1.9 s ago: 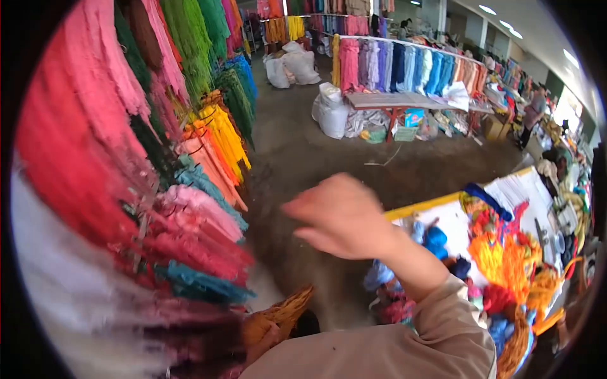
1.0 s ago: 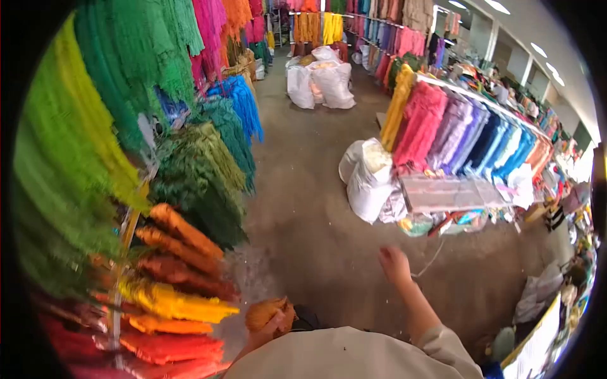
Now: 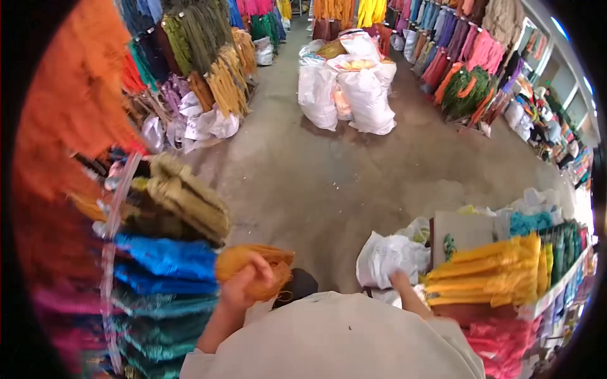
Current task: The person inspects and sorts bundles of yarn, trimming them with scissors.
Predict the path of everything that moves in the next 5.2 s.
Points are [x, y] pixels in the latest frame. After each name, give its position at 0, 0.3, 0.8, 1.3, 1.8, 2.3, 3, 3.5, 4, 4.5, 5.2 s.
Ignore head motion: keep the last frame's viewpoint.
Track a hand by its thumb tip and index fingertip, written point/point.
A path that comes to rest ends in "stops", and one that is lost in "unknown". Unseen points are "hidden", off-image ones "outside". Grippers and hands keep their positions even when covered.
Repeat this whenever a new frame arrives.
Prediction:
golden-orange yarn hank: [251, 268] [247, 42] [269, 6] [257, 18] [250, 22] [256, 21] [253, 18] [255, 12] [249, 10] [249, 5] [254, 17]
small twisted yellow yarn skein: hidden hidden hidden hidden hidden [247, 38] [247, 38] [252, 22] [245, 7] [245, 6] [255, 16]
left hand: [249, 269]/[259, 266] [226, 35]/[235, 33] outside [251, 16]/[255, 19] [245, 20]/[248, 21] [252, 21]/[254, 22] [255, 18]/[256, 18] [250, 11]/[249, 14] [243, 9]/[245, 9] [240, 3]/[242, 3] [255, 16]/[254, 18]
right hand: [389, 276]/[392, 275] [370, 137]/[369, 135] [370, 153]/[373, 158] [303, 29]/[304, 31] [316, 65]/[319, 67] [276, 23]/[276, 24] [249, 33]/[246, 34] [248, 20]/[249, 21] [247, 4]/[245, 6] [250, 5]/[247, 8] [253, 13]/[251, 14]

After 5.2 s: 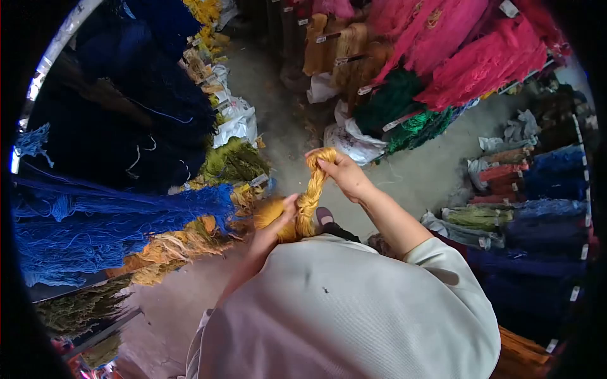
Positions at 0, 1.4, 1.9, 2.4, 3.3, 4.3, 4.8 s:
golden-orange yarn hank: [275, 218] [290, 227] [302, 201] [303, 198] [297, 212] [249, 326] outside
small twisted yellow yarn skein: [311, 189] [240, 200] [240, 200] [240, 200] [240, 200] hidden hidden
brown-orange yarn hank with white ties: [363, 83] [366, 68] [357, 55] [337, 60] [331, 122] [266, 255] [182, 347]
left hand: [290, 212]/[292, 197] [263, 244]/[269, 235] [285, 219]/[292, 214] [290, 210]/[298, 207] [295, 234]/[302, 232] [234, 336]/[241, 334] outside
right hand: [317, 163]/[310, 155] [371, 58]/[376, 54] [348, 64]/[353, 61] [333, 71]/[332, 62] [316, 184]/[301, 188] [277, 257]/[269, 257] [185, 321]/[181, 318]

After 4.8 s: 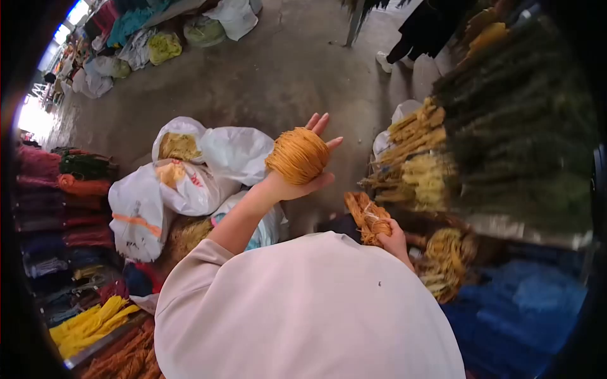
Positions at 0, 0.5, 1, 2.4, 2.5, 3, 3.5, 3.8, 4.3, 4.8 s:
golden-orange yarn hank: [298, 156] [263, 7] outside outside outside outside outside outside outside outside
brown-orange yarn hank with white ties: [368, 218] [360, 68] outside outside outside outside outside outside outside outside
left hand: [331, 174]/[340, 140] [241, 5]/[249, 5] outside outside outside outside outside outside outside outside
right hand: [380, 234]/[382, 222] [363, 62]/[363, 63] outside outside outside outside outside outside outside outside

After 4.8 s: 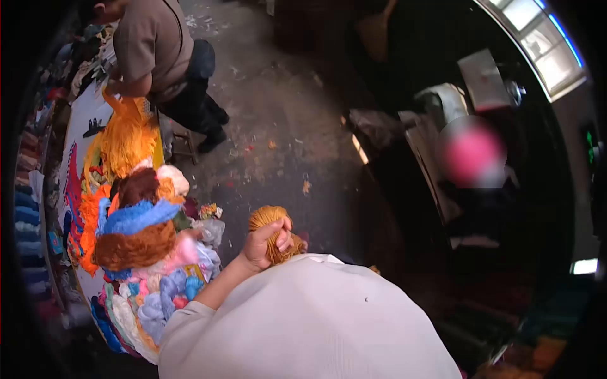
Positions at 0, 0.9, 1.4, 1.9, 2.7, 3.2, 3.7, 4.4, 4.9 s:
golden-orange yarn hank: [272, 227] [243, 33] outside outside outside [142, 8] stops
brown-orange yarn hank with white ties: [374, 270] [305, 35] outside outside outside outside outside outside outside
left hand: [279, 219]/[286, 227] outside outside outside outside outside outside outside outside
right hand: [375, 275]/[377, 275] [305, 31]/[308, 31] outside outside outside outside outside outside outside

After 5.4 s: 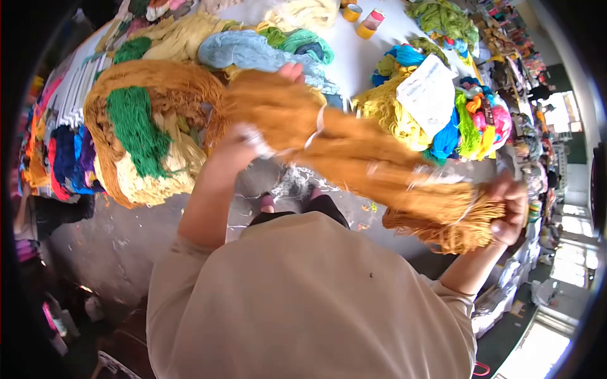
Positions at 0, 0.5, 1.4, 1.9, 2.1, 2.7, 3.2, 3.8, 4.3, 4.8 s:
brown-orange yarn hank with white ties: [365, 159] [282, 149] [199, 227] [175, 262] [179, 255] [161, 255] [180, 251] [164, 256] [184, 249] [189, 243]
large metal scissors: [347, 106] [345, 126] [307, 207] [267, 243] [264, 228] [326, 195] [284, 182] [251, 234] [244, 231] [285, 209]
left hand: [264, 91]/[286, 65] [264, 170]/[249, 98] [146, 212]/[165, 168] [132, 249]/[139, 216] [136, 245]/[148, 206] [195, 261]/[170, 214] [160, 288]/[123, 210] [119, 253]/[132, 203] [140, 240]/[160, 197] [143, 247]/[166, 197]
right hand: [494, 232]/[505, 193] [345, 134]/[354, 129] [305, 228]/[288, 216] [264, 281]/[251, 255] [252, 265]/[230, 245] [327, 202]/[312, 181] [265, 245]/[233, 192] [254, 266]/[236, 255] [207, 263]/[174, 259] [277, 253]/[264, 200]

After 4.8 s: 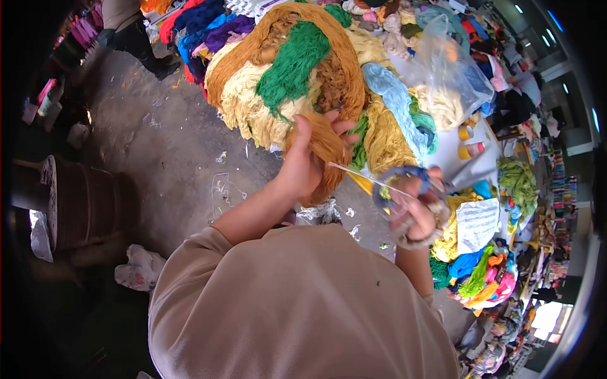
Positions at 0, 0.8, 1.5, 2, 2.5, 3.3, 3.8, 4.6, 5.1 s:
brown-orange yarn hank with white ties: [322, 153] [349, 174] [328, 111] [346, 147] [329, 148] [310, 158] [290, 133] [301, 156] [291, 169]
large metal scissors: [406, 194] [430, 194] [359, 195] [346, 172] [346, 179] [327, 179] [322, 192] [340, 185] [352, 206]
left hand: [295, 115]/[338, 115] [363, 213]/[382, 159] [323, 73]/[328, 65] [296, 99]/[319, 126] [315, 120]/[328, 148] [313, 138]/[314, 161] [260, 90]/[278, 106] [300, 127]/[309, 150] [317, 180]/[325, 162]
right hand: [411, 203]/[424, 172] [396, 216]/[417, 159] [375, 189]/[341, 192] [341, 183]/[330, 169] [347, 193]/[328, 197] [330, 186]/[312, 200] [339, 178]/[307, 204] [360, 182]/[323, 198] [359, 231]/[345, 221]

